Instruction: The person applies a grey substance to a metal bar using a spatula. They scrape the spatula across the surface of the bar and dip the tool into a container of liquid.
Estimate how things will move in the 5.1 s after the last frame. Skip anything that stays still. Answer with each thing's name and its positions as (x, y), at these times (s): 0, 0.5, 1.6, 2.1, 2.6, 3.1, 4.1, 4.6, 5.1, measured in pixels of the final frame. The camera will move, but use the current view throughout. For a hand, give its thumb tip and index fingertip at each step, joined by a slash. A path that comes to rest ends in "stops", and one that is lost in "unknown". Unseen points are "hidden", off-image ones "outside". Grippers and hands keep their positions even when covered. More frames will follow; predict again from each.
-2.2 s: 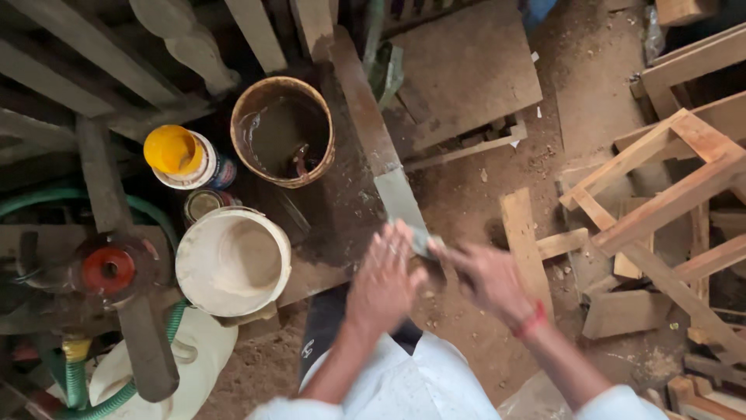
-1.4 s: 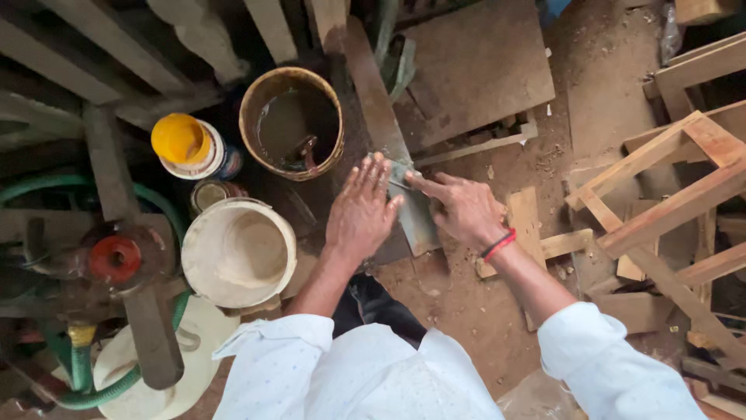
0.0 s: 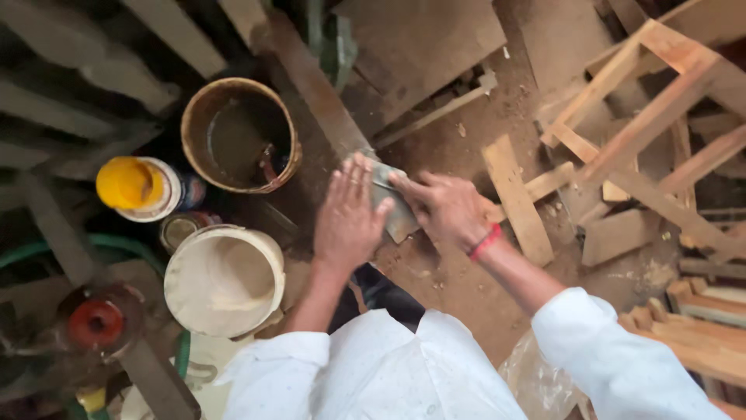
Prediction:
wooden-handled chisel with blue collar: (410, 188) (417, 195) (448, 226) (443, 202) (427, 183) (416, 173) (420, 200) (420, 168) (362, 197)
left hand: (390, 200)/(364, 162) (400, 214)/(373, 172) (438, 250)/(406, 203) (436, 225)/(399, 182) (417, 211)/(379, 171) (406, 197)/(366, 160) (409, 221)/(370, 184) (350, 167)/(321, 124) (311, 163)/(313, 162)
right hand: (416, 208)/(399, 188) (424, 215)/(400, 188) (470, 252)/(435, 220) (444, 233)/(427, 196) (433, 206)/(412, 183) (428, 194)/(404, 174) (434, 214)/(402, 193) (411, 162)/(389, 139) (368, 190)/(337, 184)

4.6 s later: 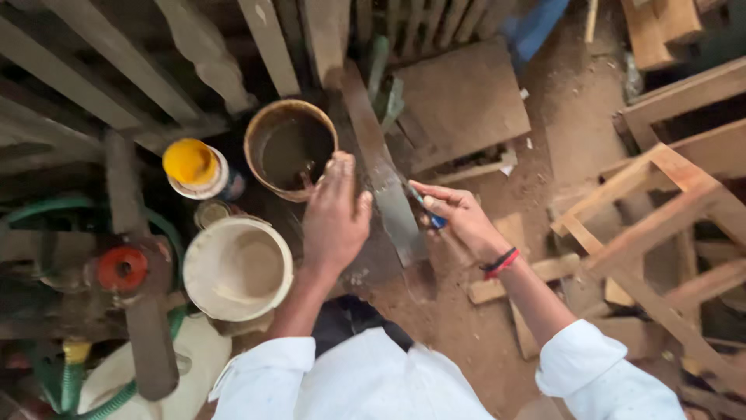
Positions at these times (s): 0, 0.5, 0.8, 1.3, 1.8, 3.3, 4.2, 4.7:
wooden-handled chisel with blue collar: (431, 215) (377, 226) (310, 194) (217, 184) (187, 196) (198, 193) (315, 183) (443, 204)
left hand: (372, 200)/(356, 160) (341, 189)/(343, 189) (264, 169)/(266, 163) (139, 157)/(150, 151) (95, 171)/(108, 162) (103, 156)/(97, 132) (232, 119)/(257, 138) (305, 133)/(302, 143)
right hand: (424, 208)/(409, 184) (384, 220)/(358, 211) (310, 207)/(295, 186) (228, 191)/(221, 171) (202, 199)/(192, 187) (204, 191)/(192, 190) (321, 180)/(301, 186) (448, 212)/(437, 199)

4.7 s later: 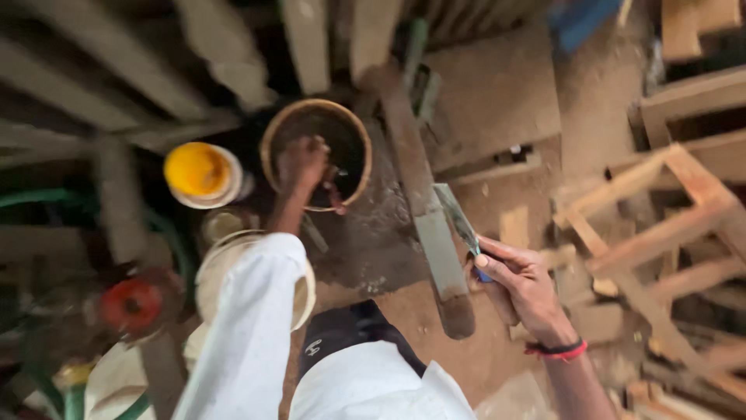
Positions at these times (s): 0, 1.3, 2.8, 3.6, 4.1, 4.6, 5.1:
wooden-handled chisel with blue collar: (476, 251) (486, 303) (489, 278) (479, 264) (478, 271) (472, 236) (486, 274)
left hand: (321, 139)/(317, 148) (439, 308)/(437, 264) (453, 298)/(446, 250) (439, 284)/(429, 237) (439, 289)/(428, 241) (437, 254)/(424, 206) (462, 294)/(447, 245)
right hand: (481, 262)/(468, 242) (480, 311)/(461, 282) (492, 301)/(471, 271) (470, 277)/(456, 255) (472, 285)/(458, 260) (464, 247)/(449, 223) (493, 294)/(473, 266)

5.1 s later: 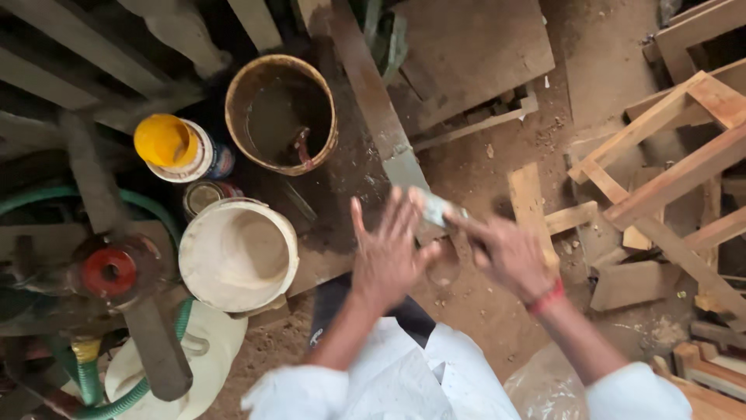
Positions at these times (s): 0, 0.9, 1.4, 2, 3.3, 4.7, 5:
wooden-handled chisel with blue collar: (464, 220) (476, 250) (467, 243) (434, 187) (458, 223) (453, 230) (440, 195)
left hand: (439, 245)/(417, 197) (444, 275)/(425, 222) (435, 268)/(417, 218) (403, 217)/(379, 176) (405, 239)/(394, 196) (423, 243)/(403, 200) (409, 203)/(389, 160)
right hand: (476, 242)/(450, 215) (477, 263)/(450, 234) (469, 259)/(442, 232) (435, 203)/(412, 179) (446, 216)/(446, 217) (468, 252)/(441, 222) (449, 217)/(425, 184)

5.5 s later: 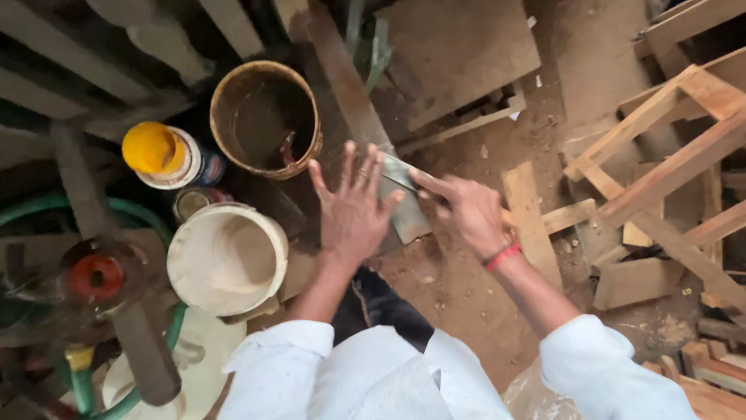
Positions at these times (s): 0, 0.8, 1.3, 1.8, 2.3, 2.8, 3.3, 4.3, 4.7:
wooden-handled chisel with blue collar: (431, 187) (463, 242) (447, 237) (446, 235) (439, 232) (411, 214) (388, 215) (420, 260) (424, 267)
left hand: (404, 196)/(380, 157) (435, 252)/(413, 206) (419, 248)/(390, 201) (416, 249)/(391, 207) (413, 248)/(386, 206) (359, 171)/(352, 147) (345, 163)/(335, 141) (388, 240)/(390, 213) (411, 265)/(399, 224)
right hand: (445, 208)/(420, 175) (475, 262)/(446, 229) (451, 252)/(426, 225) (451, 251)/(424, 219) (445, 249)/(421, 221) (417, 191)/(388, 190) (395, 194)/(369, 197) (415, 271)/(410, 234) (439, 282)/(429, 254)

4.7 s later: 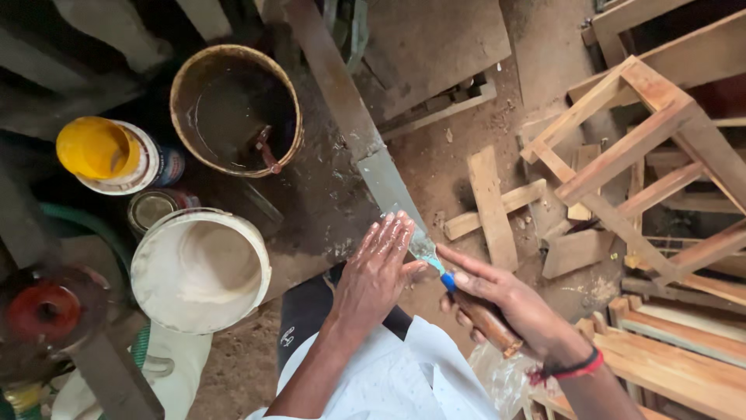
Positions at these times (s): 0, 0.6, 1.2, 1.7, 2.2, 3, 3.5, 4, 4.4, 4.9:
wooden-handled chisel with blue collar: (437, 266) (418, 225) (415, 254) (411, 246) (413, 248) (409, 230) (422, 229) (410, 197) (409, 202) (421, 204)
left hand: (423, 264)/(406, 222) (398, 218)/(389, 180) (383, 245)/(385, 209) (375, 239)/(377, 203) (375, 238)/(376, 203) (385, 224)/(374, 189) (397, 216)/(381, 183) (390, 197)/(378, 164) (384, 196)/(376, 162) (391, 197)/(381, 164)
right hand: (457, 281)/(438, 252) (438, 234)/(418, 217) (436, 266)/(414, 243) (432, 259)/(409, 238) (433, 259)/(410, 239) (430, 238)/(408, 221) (439, 234)/(417, 217) (433, 208)/(411, 196) (432, 209)/(409, 197) (438, 207)/(414, 195)

